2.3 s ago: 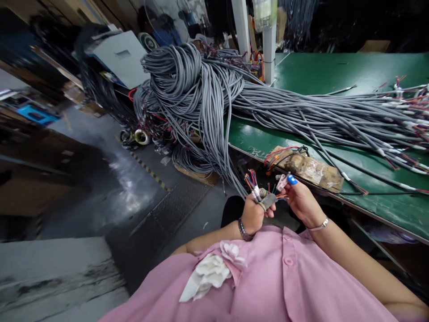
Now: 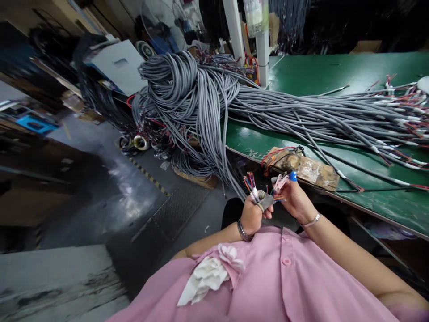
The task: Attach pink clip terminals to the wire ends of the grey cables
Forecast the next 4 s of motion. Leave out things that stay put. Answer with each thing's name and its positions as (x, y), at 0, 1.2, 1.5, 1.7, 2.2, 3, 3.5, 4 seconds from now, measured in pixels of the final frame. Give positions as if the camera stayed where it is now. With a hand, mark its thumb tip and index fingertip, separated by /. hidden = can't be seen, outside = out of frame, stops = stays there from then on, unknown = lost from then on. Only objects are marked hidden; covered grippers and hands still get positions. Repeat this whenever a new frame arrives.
flat grey metal wire comb: (266, 202) (270, 210) (268, 211) (265, 209) (262, 206) stops
left hand: (273, 197)/(270, 206) (277, 207)/(276, 217) (275, 207)/(275, 217) (272, 204)/(273, 214) (268, 200)/(269, 210) (270, 201)/(269, 211) (267, 201)/(268, 210) (267, 199)/(267, 207)
right hand: (294, 173)/(279, 184) (277, 203)/(277, 206) (271, 201)/(272, 204) (271, 202)/(271, 200) (273, 201)/(275, 203) (269, 197)/(270, 200) (272, 200)/(273, 200) (274, 200)/(276, 201)

